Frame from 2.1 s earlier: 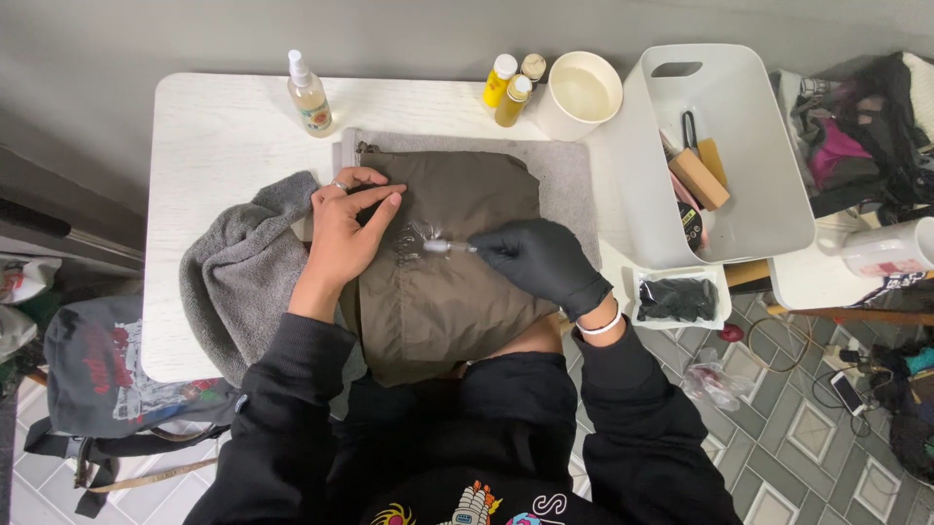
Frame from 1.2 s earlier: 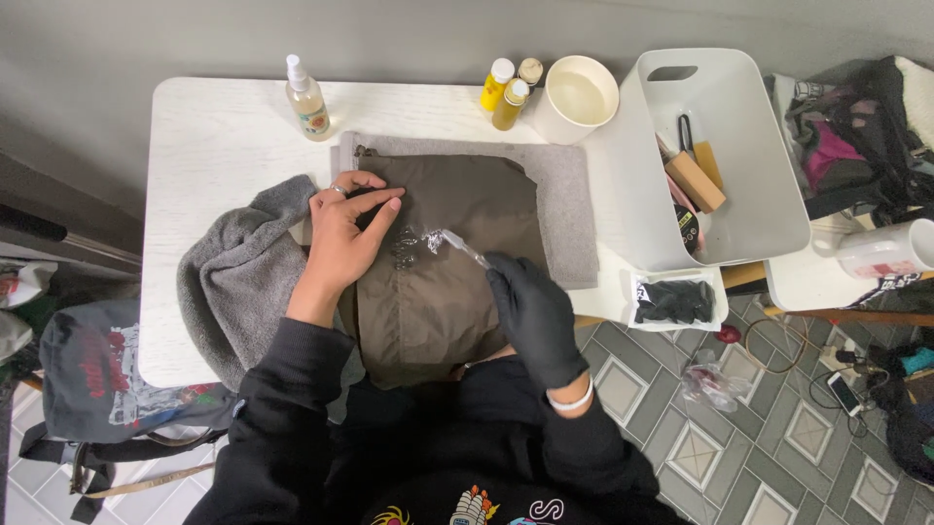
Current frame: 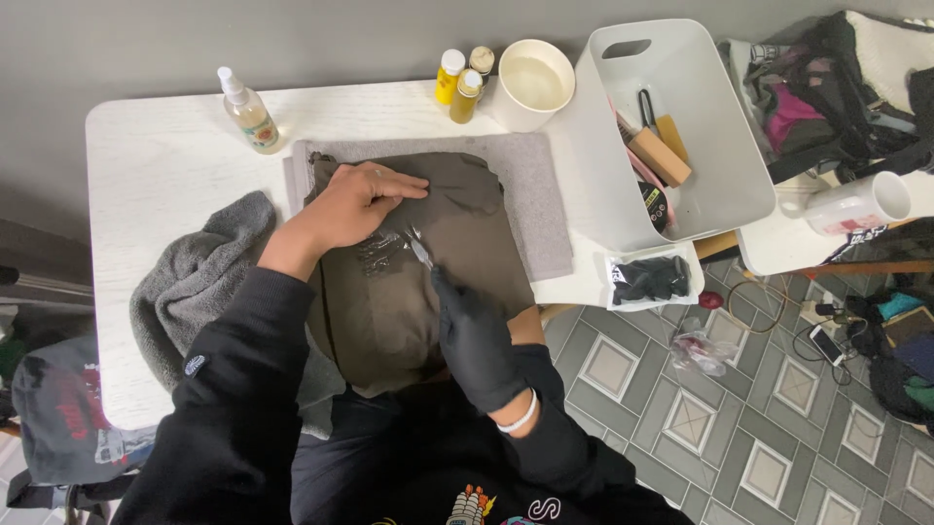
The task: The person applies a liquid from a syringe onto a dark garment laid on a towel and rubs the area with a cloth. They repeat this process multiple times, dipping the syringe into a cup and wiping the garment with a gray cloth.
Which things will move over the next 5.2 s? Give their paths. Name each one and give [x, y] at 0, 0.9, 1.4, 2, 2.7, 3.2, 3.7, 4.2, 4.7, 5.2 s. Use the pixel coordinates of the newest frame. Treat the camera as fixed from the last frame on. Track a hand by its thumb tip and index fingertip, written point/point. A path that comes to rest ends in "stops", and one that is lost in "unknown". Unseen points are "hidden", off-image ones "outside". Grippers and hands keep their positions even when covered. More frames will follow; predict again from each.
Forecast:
clear toothbrush: [425, 257] [430, 256] [436, 274] [438, 267] [443, 264] [442, 262] [436, 242] [428, 228] [422, 239] [416, 256]
right hand: [434, 313]/[429, 273] [444, 298]/[444, 260] [447, 318]/[447, 282] [444, 306]/[448, 273] [459, 285]/[475, 256] [439, 276]/[444, 242] [435, 285]/[446, 241] [433, 264]/[439, 235] [429, 270]/[433, 293] [429, 300]/[431, 273]

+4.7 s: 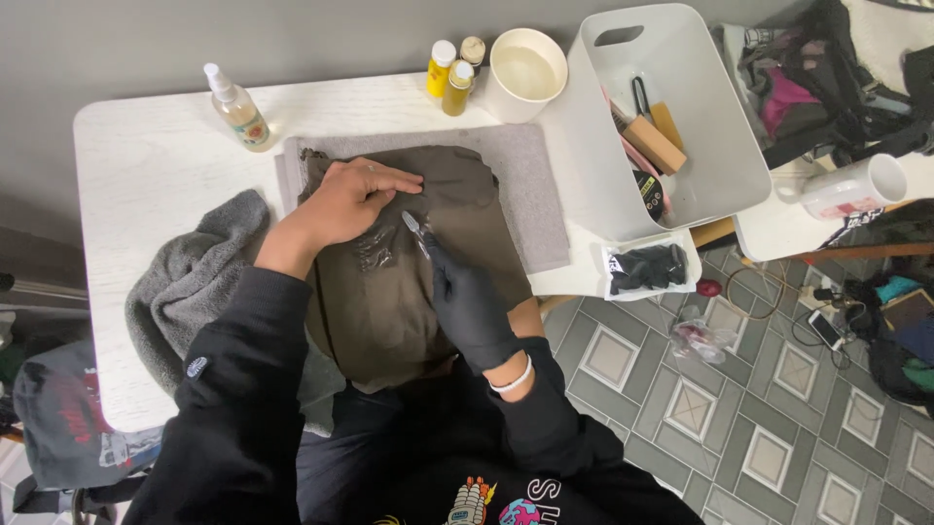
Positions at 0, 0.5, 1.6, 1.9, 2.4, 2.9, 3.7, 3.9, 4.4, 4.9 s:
clear toothbrush: [417, 233] [413, 250] [403, 265] [404, 252] [438, 226] [446, 217] [446, 253] [442, 239] [451, 253] [456, 254]
right hand: [426, 264]/[430, 287] [427, 294]/[428, 267] [426, 306]/[415, 273] [422, 290]/[421, 255] [457, 253]/[468, 227] [456, 248]/[458, 227] [473, 268]/[473, 258] [464, 253]/[465, 243] [477, 275]/[475, 260] [471, 295]/[462, 258]

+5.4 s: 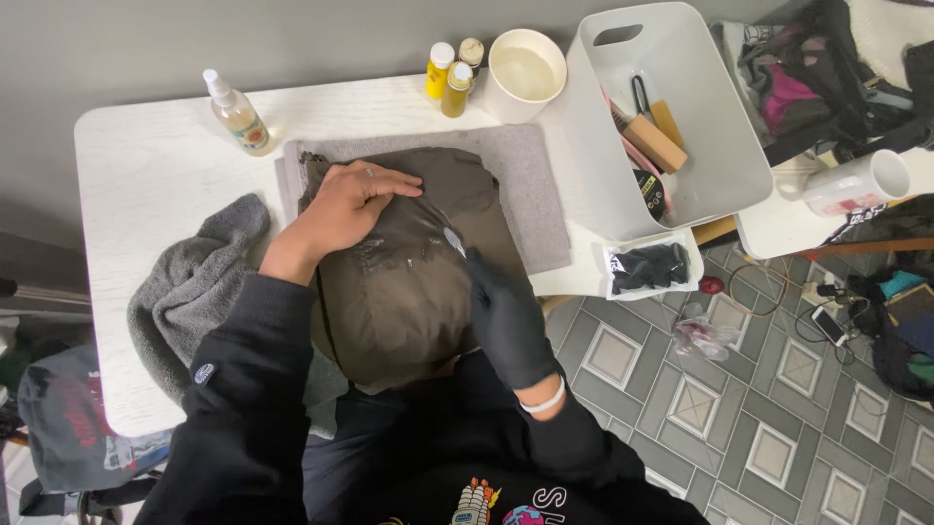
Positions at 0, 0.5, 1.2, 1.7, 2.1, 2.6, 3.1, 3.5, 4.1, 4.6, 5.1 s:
clear toothbrush: [457, 244] [453, 222] [458, 234] [450, 218] [449, 235] [476, 221] [482, 192] [482, 193] [498, 190] [491, 187] [488, 190]
gray fleece cloth: [194, 296] [194, 296] [194, 296] [194, 296] [194, 296] [194, 296] [234, 317] [259, 333] [350, 289] [332, 288] [273, 323]
left hand: [388, 187]/[421, 193] [388, 188]/[423, 193] [388, 186]/[422, 192] [389, 186]/[421, 193] [387, 184]/[424, 190] [384, 185]/[410, 172] [263, 286]/[179, 259] [196, 306]/[178, 268] [457, 248]/[468, 228] [446, 261]/[449, 237] [375, 288]/[381, 263]
right hand: [473, 281]/[466, 242] [453, 243]/[461, 226] [465, 267]/[465, 232] [452, 251]/[465, 238] [451, 247]/[448, 220] [498, 253]/[487, 227] [493, 228]/[496, 203] [495, 228]/[497, 204] [498, 217]/[508, 193] [494, 217]/[504, 192] [490, 220]/[499, 201]

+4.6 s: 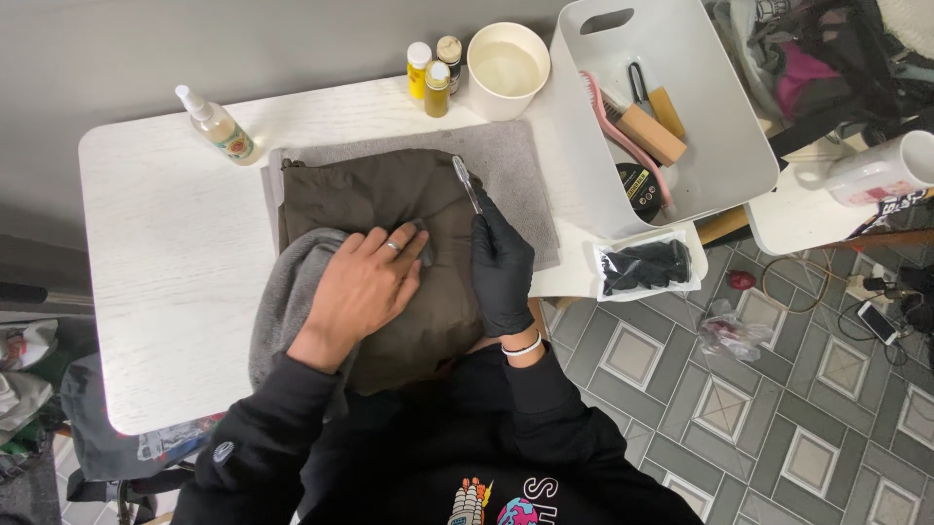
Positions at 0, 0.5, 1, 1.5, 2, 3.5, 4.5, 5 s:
clear toothbrush: [467, 185] [463, 188] [465, 186] [467, 185] [474, 186] [455, 240] [443, 223] [452, 224]
gray fleece cloth: [304, 292] [247, 327] [273, 324] [310, 280] [303, 293] [188, 326] stops
left hand: [420, 263]/[423, 238] [349, 291]/[355, 265] [304, 257]/[304, 234] [414, 229]/[416, 203] [298, 206]/[291, 172] [450, 290]/[447, 193] stops
right hand: [471, 216]/[481, 190] [466, 219]/[476, 200] [467, 221]/[476, 196] [473, 225]/[484, 198] [476, 222]/[486, 192] [472, 270]/[469, 238] [454, 293]/[474, 249] [449, 274]/[464, 247]

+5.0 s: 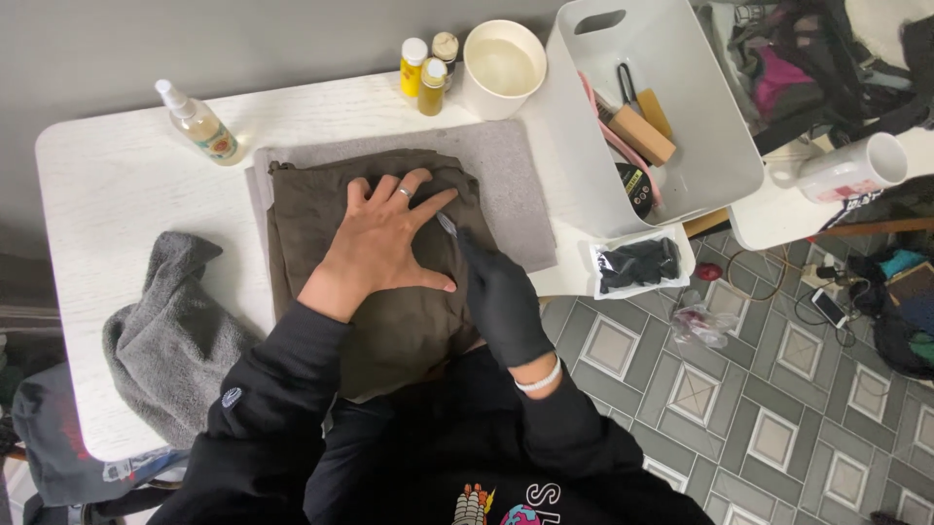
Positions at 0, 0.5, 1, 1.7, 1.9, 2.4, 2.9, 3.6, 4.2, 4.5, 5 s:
clear toothbrush: [450, 226] [458, 239] [464, 256] [462, 235] [458, 221] [455, 220] [459, 228] [459, 214] [453, 221] [460, 256] [452, 255]
left hand: [452, 292]/[448, 196] [451, 267]/[438, 188] [450, 274]/[446, 187] [442, 281]/[443, 193] stops
right hand: [448, 277]/[461, 248] [468, 274]/[462, 244] [466, 259]/[459, 230] [474, 267]/[458, 232] [479, 248]/[461, 216] [482, 252]/[463, 225] [481, 251]/[460, 222] [484, 241]/[463, 214] [479, 250]/[458, 223] [482, 282]/[463, 263] [466, 285]/[476, 309]

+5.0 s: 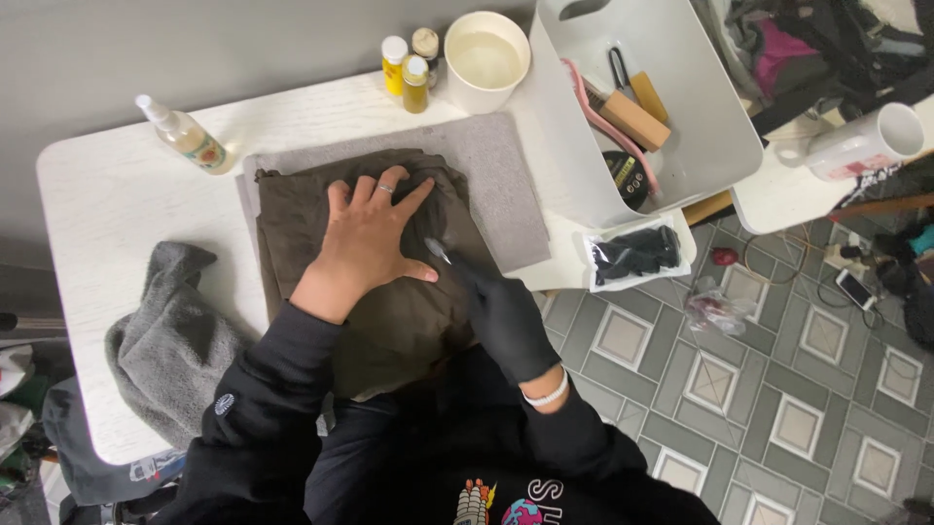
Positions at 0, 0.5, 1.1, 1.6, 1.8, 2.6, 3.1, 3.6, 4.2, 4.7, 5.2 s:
clear toothbrush: [441, 252] [465, 250] [481, 231] [463, 224] [466, 238] [453, 212] [453, 208] [456, 207] [463, 203] [459, 204] [463, 217]
left hand: [432, 281]/[425, 185] [436, 284]/[428, 185] [454, 266]/[452, 189] [454, 268]/[447, 187] [455, 268]/[447, 187] [452, 270]/[446, 187] [454, 270]/[447, 187] [454, 269]/[448, 185] [454, 272]/[447, 187] [455, 275]/[435, 175] [456, 272]/[431, 165]
right hand: [456, 282]/[467, 306] [491, 277]/[473, 250] [503, 265]/[490, 234] [482, 255]/[478, 227] [473, 255]/[465, 225] [468, 252]/[465, 212] [473, 250]/[462, 214] [473, 250]/[469, 213] [481, 247]/[475, 208] [476, 243]/[470, 208] [478, 257]/[473, 220]

